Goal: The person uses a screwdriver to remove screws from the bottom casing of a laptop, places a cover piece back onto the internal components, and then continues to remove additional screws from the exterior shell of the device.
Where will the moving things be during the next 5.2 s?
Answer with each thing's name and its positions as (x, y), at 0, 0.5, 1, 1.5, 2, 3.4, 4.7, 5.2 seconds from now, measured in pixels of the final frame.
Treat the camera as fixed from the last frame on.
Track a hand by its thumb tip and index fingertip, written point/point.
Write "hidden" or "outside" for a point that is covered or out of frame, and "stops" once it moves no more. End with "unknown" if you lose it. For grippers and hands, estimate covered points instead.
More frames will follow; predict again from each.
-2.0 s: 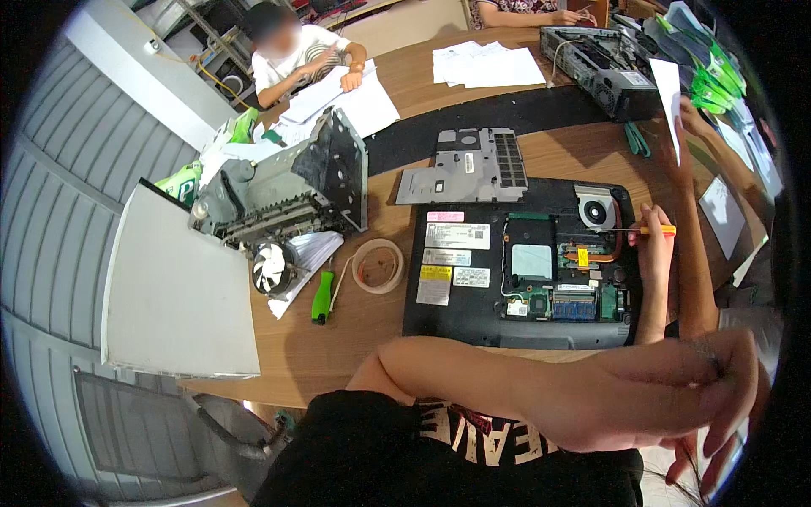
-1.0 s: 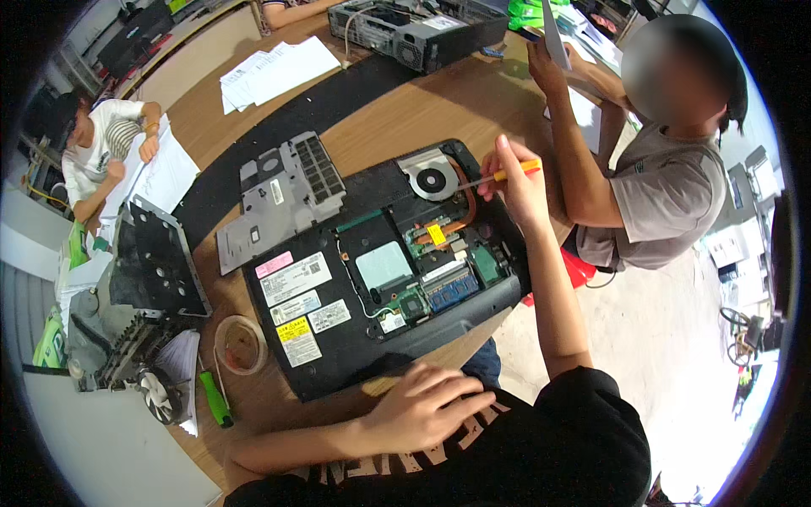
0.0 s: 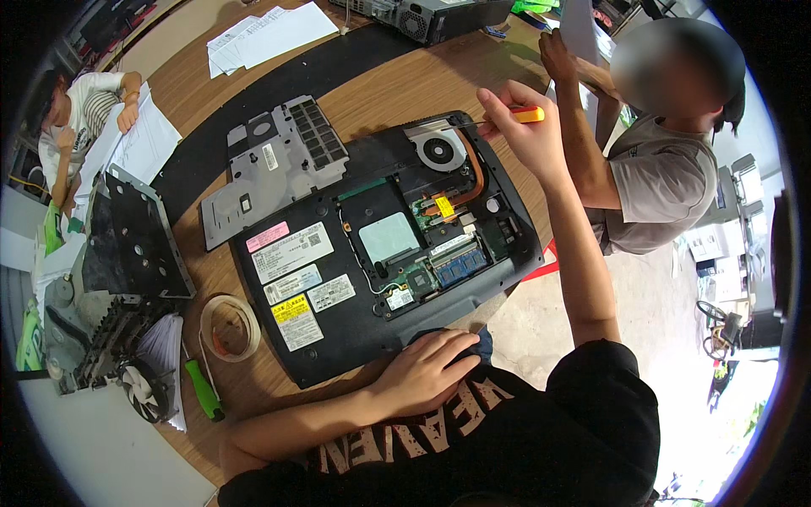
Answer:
orange-handled screwdriver: (492, 120) (516, 124) (515, 136) (516, 148) (514, 151) (516, 174) (511, 144) (508, 143)
right hand: (483, 94)/(497, 118) (495, 97)/(505, 123) (514, 108)/(513, 129) (519, 124)/(520, 142) (523, 130)/(525, 146) (513, 144)/(520, 155) (522, 125)/(521, 134) (517, 124)/(515, 132)

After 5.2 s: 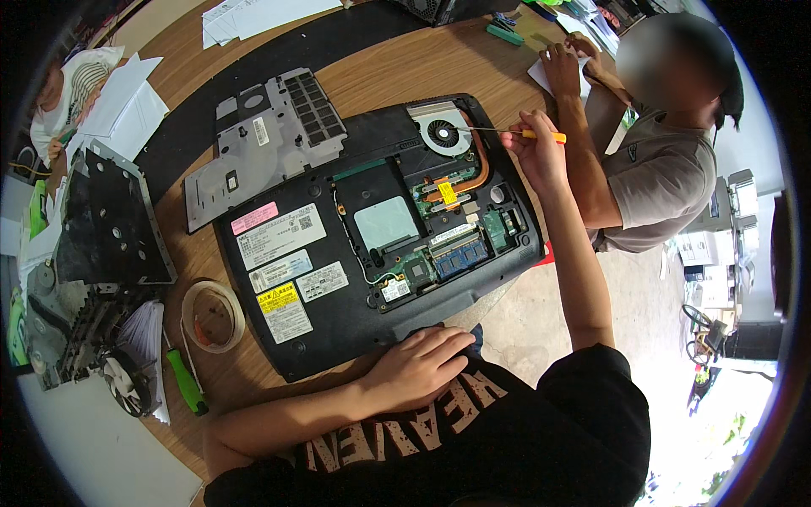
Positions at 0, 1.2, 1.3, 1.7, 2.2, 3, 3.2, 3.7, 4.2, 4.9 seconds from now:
orange-handled screwdriver: (514, 132) (525, 132) (517, 128) (533, 160) (529, 181) (523, 174) (523, 133) (530, 183) (517, 136) (523, 165)
right hand: (526, 112)/(524, 121) (530, 113)/(530, 121) (529, 109)/(526, 115) (531, 130)/(541, 140) (526, 149)/(534, 153) (523, 147)/(532, 152) (534, 115)/(534, 125) (528, 152)/(537, 157) (526, 118)/(529, 127) (531, 126)/(533, 140)

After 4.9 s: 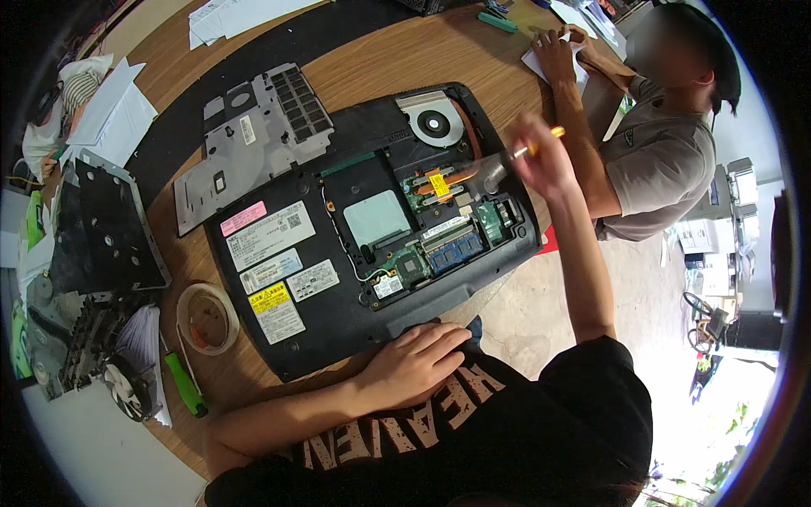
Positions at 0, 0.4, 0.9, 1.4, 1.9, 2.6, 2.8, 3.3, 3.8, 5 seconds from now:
orange-handled screwdriver: (517, 153) (514, 134) (515, 134) (529, 136) (538, 100) (502, 143) stops
right hand: (524, 114)/(527, 128) (529, 114)/(529, 128) (525, 114)/(525, 128) (543, 112)/(542, 123) (573, 98)/(549, 91) (522, 118)/(510, 142) (519, 119)/(514, 142) (524, 117)/(514, 144) (519, 114)/(506, 140) (518, 119)/(507, 140)

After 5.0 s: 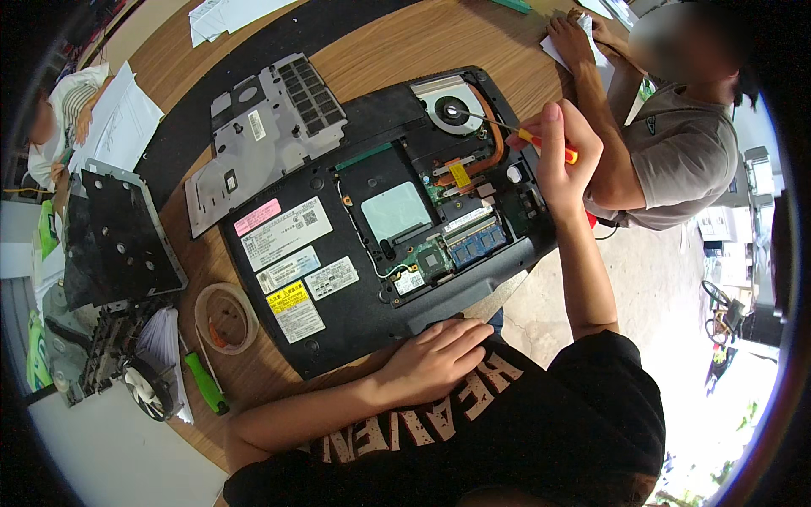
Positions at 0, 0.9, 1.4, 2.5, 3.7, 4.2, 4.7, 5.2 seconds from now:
orange-handled screwdriver: (521, 133) (523, 144) (522, 125) (536, 128) (535, 136) (535, 137) (543, 143) (542, 140)
right hand: (540, 106)/(529, 128) (544, 117)/(538, 140) (537, 101)/(530, 123) (571, 108)/(548, 123) (545, 130)/(558, 140) (544, 129)/(559, 141) (552, 137)/(565, 146) (548, 131)/(565, 146)

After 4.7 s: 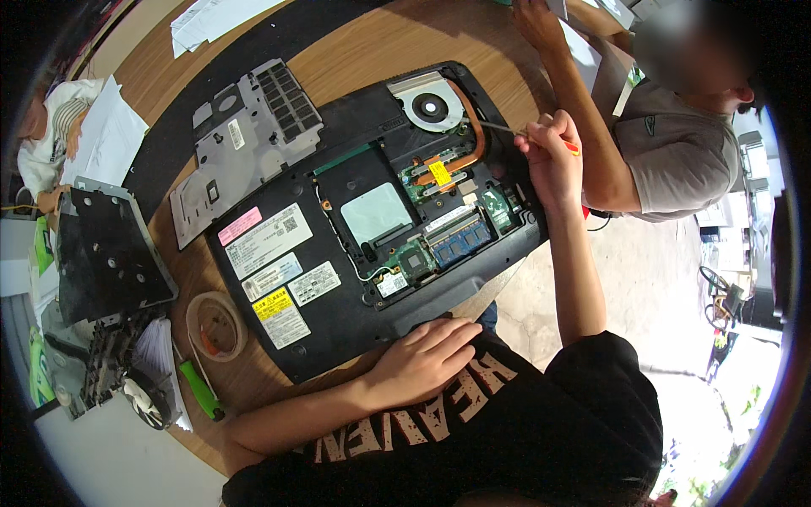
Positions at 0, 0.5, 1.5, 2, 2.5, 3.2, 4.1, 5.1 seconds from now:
orange-handled screwdriver: (527, 136) (527, 133) (528, 145) (543, 139) (533, 130) (575, 109) (561, 104) (532, 118)
right hand: (536, 130)/(551, 138) (532, 124)/(551, 138) (535, 131)/(549, 140) (531, 122)/(544, 135) (538, 121)/(555, 137) (568, 84)/(551, 97) (541, 68)/(524, 101) (557, 74)/(543, 105)

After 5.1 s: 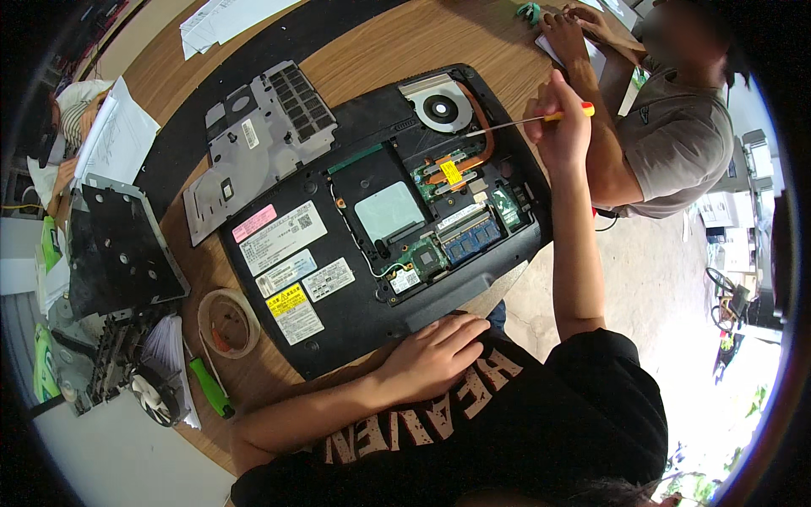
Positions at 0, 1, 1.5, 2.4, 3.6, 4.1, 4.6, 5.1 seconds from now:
orange-handled screwdriver: (539, 118) (543, 117) (561, 121) (533, 118) (532, 94) (533, 115) (584, 93) (584, 112)
laptop bottom cover panel: (256, 147) (256, 147) (256, 147) (256, 147) (256, 147) (256, 147) (263, 57) (424, 119)
left hand: (472, 356)/(478, 343) (470, 354)/(474, 343) (472, 353)/(473, 344) (471, 354)/(477, 340) (465, 351)/(483, 335) (212, 261)/(204, 226) (153, 178)/(172, 153) (338, 231)/(358, 231)
right hand: (562, 74)/(549, 105) (536, 75)/(528, 106) (572, 82)/(555, 113) (539, 82)/(532, 109) (514, 91)/(531, 81) (515, 98)/(529, 86) (574, 78)/(566, 63) (566, 90)/(570, 114)

